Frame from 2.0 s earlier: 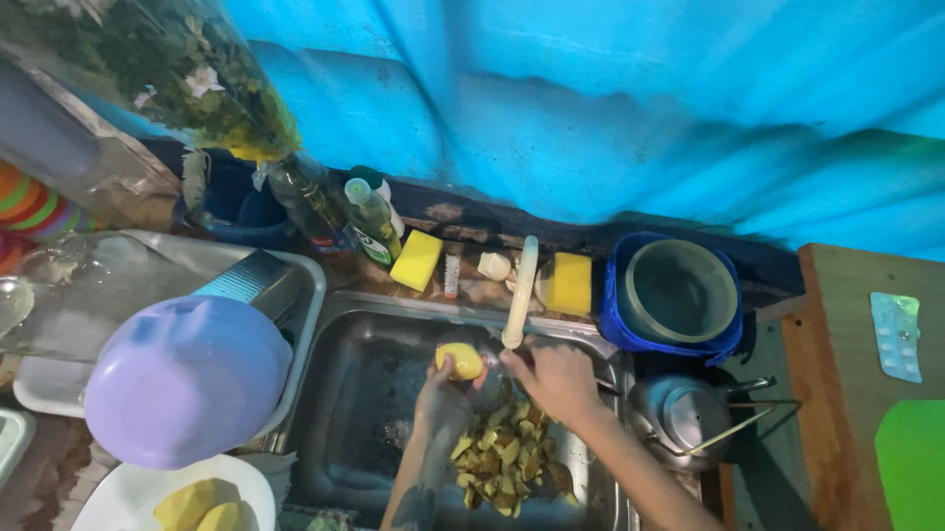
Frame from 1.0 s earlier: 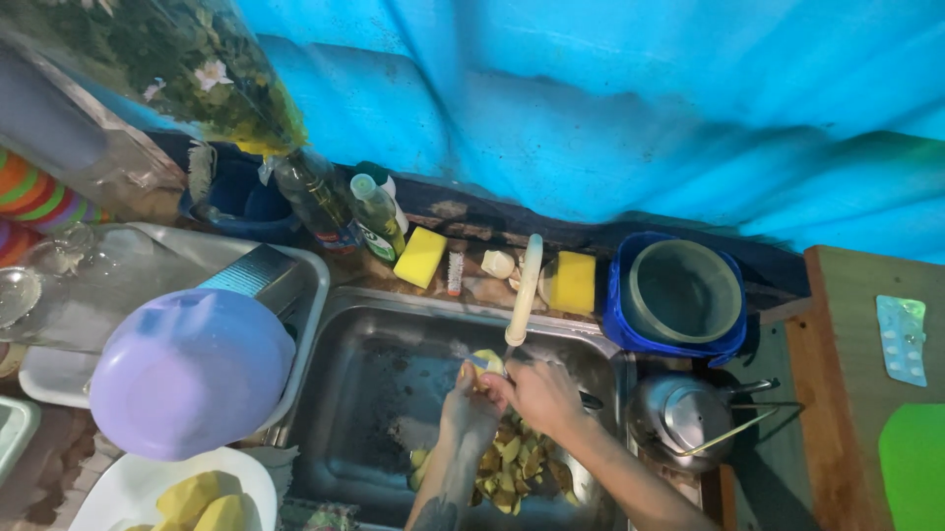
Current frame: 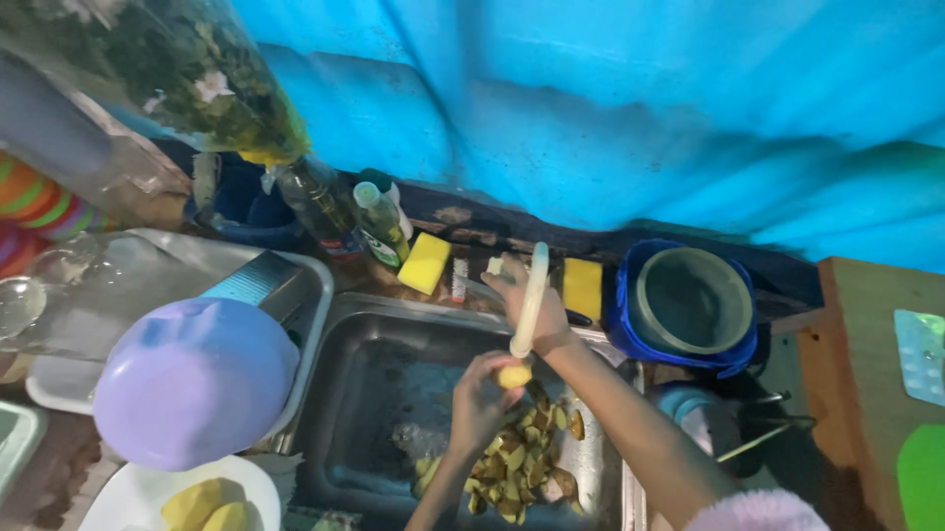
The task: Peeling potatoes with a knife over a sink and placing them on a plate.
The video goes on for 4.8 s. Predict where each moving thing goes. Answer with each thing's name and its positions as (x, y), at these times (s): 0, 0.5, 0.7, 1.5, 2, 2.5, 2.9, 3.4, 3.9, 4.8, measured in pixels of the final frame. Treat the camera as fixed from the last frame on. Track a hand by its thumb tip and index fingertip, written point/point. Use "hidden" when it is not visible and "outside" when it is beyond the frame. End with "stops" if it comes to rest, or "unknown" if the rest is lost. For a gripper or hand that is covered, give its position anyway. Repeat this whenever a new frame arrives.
small black-handled paring knife: (524, 301) (499, 321) (499, 352) (503, 507) (524, 502) (512, 513) (447, 509) (366, 524) outside outside
oval peeled potato: (512, 376) (461, 432) (451, 466) outside outside outside outside outside outside outside
small round peeled potato: (192, 501) (192, 501) (192, 501) (192, 501) (192, 501) (192, 501) (192, 501) (223, 484) (248, 469) outside
left hand: (520, 389)/(508, 359) (456, 412)/(468, 401) (458, 433)/(455, 422) (468, 489)/(462, 462) (451, 512)/(438, 479) outside/(357, 514) outside outside (238, 490)/(251, 456) outside/(180, 527)
right hand: (508, 302)/(486, 274) (491, 343)/(498, 305) (487, 433)/(484, 418) (520, 524)/(516, 513) (523, 518)/(528, 511) (508, 519)/(504, 500) (443, 513)/(445, 498) (362, 516)/(357, 494) outside/(400, 514) outside

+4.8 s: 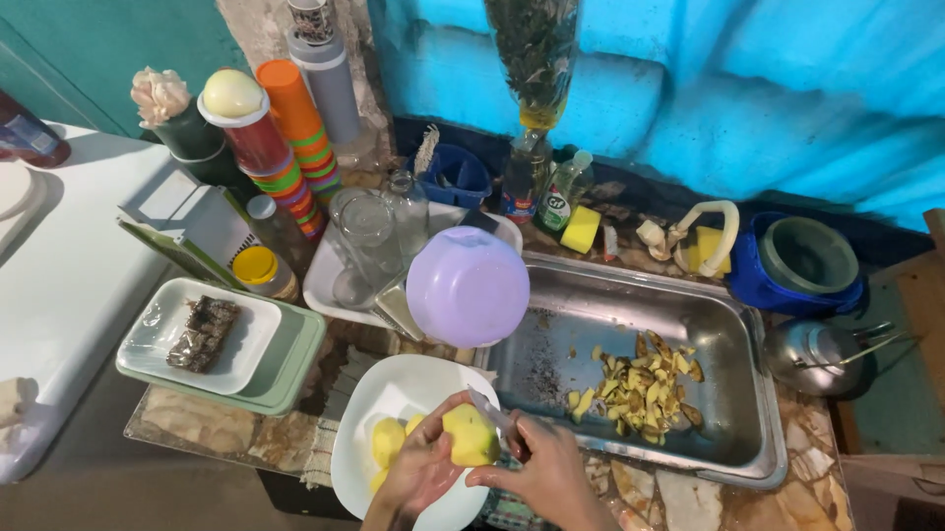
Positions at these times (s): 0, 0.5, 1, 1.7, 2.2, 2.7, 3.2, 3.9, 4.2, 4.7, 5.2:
small black-handled paring knife: (509, 432) (515, 428) (523, 440) (607, 404) (515, 419) (596, 422) (638, 395) (641, 392) (603, 390) (609, 375) (518, 394)
small round peeled potato: (470, 435) (482, 433) (499, 417) (459, 399) (482, 420) (459, 403) (387, 414) (386, 396) stops
left hand: (445, 434)/(471, 396) (461, 440)/(483, 399) (473, 426)/(493, 388) (427, 400)/(472, 389) (452, 427)/(483, 399) (439, 417)/(452, 425) (394, 417)/(377, 401) (386, 422)/(373, 399) (379, 447)/(379, 428) (509, 448)/(460, 399) (351, 475)/(321, 459)
right hand: (469, 483)/(520, 451) (476, 472)/(511, 433) (503, 442)/(520, 450) (592, 405)/(609, 422) (480, 439)/(511, 440) (583, 421)/(577, 420) (617, 393)/(644, 405) (628, 397)/(646, 384) (591, 401)/(598, 397) (601, 391)/(606, 393) (501, 398)/(513, 390)

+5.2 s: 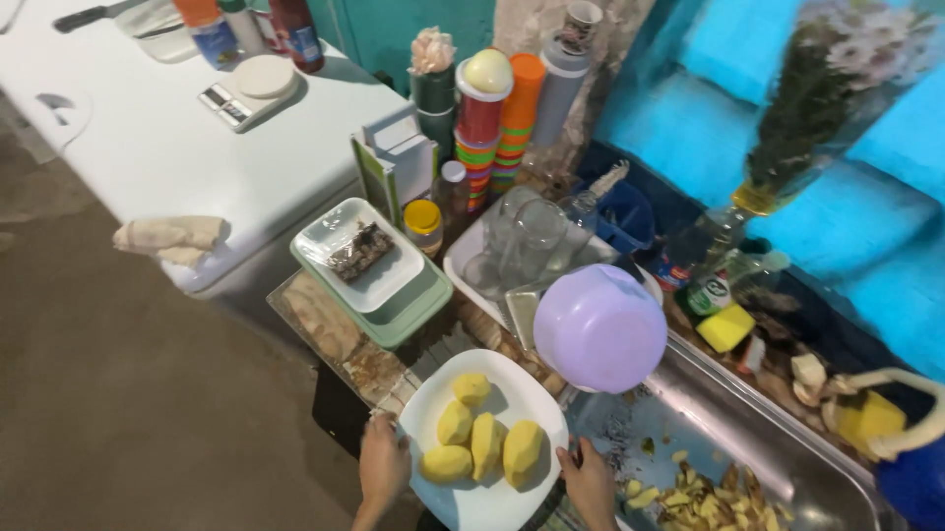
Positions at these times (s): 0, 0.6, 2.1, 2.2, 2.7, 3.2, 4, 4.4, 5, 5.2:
small black-handled paring knife: (577, 454) (524, 417) (265, 224) (266, 222) (272, 229) (250, 210) (215, 202) stops
oval peeled potato: (446, 463) (345, 479) (97, 205) (108, 204) (136, 209) (93, 180) stops
small round peeled potato: (471, 388) (374, 384) (158, 166) (166, 166) (188, 174) (142, 149) stops
white plate: (483, 442) (395, 429) (158, 211) (167, 210) (189, 216) (152, 189) stops
cream striped dish towel: (171, 237) (171, 237) (171, 237) (171, 237) (171, 237) (171, 237) (142, 246) (59, 218) (37, 199) (66, 227)
left hand: (402, 439)/(385, 410) (317, 463)/(304, 440) (126, 231)/(130, 213) (133, 226)/(138, 210) (153, 230)/(157, 217) (138, 220)/(145, 202) (185, 255)/(188, 265) (72, 260)/(108, 230) (95, 216)/(147, 224) (117, 273)/(165, 242)
right hand: (558, 448)/(571, 448) (509, 435)/(519, 418) (269, 241)/(290, 237) (269, 242)/(288, 239) (277, 245)/(293, 246) (271, 236)/(280, 217) (244, 248)/(254, 240) (218, 291)/(211, 282) (169, 269)/(203, 263) (165, 305)/(191, 301)

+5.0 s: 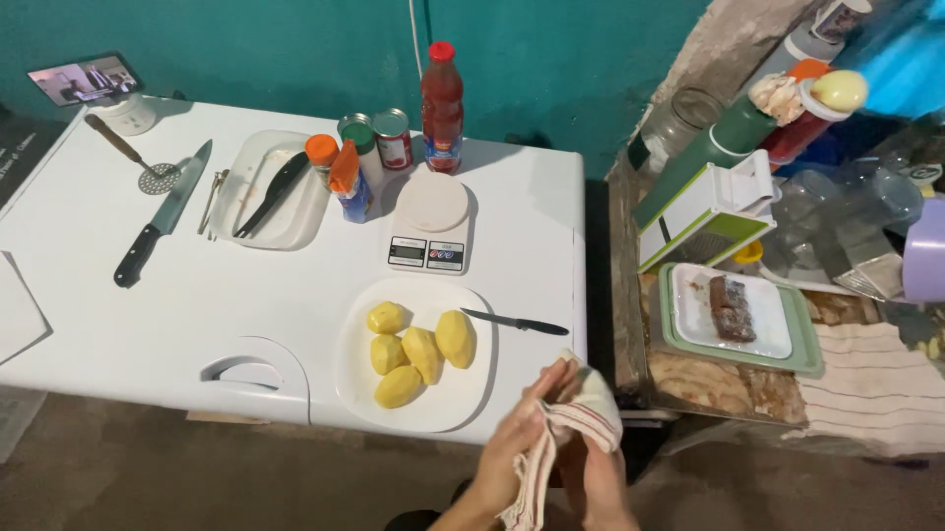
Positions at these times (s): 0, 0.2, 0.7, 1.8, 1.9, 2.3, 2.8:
cream striped dish towel: (564, 425) (585, 434) (572, 407) (494, 340) stops
left hand: (539, 408)/(565, 381) (584, 449)/(558, 390) (568, 434)/(538, 375) (282, 234)/(273, 218) (292, 225)/(283, 207) (295, 221)/(287, 216) (304, 238)/(299, 224)
right hand: (586, 412)/(569, 387) (584, 450)/(573, 432) (570, 395)/(571, 374) unknown

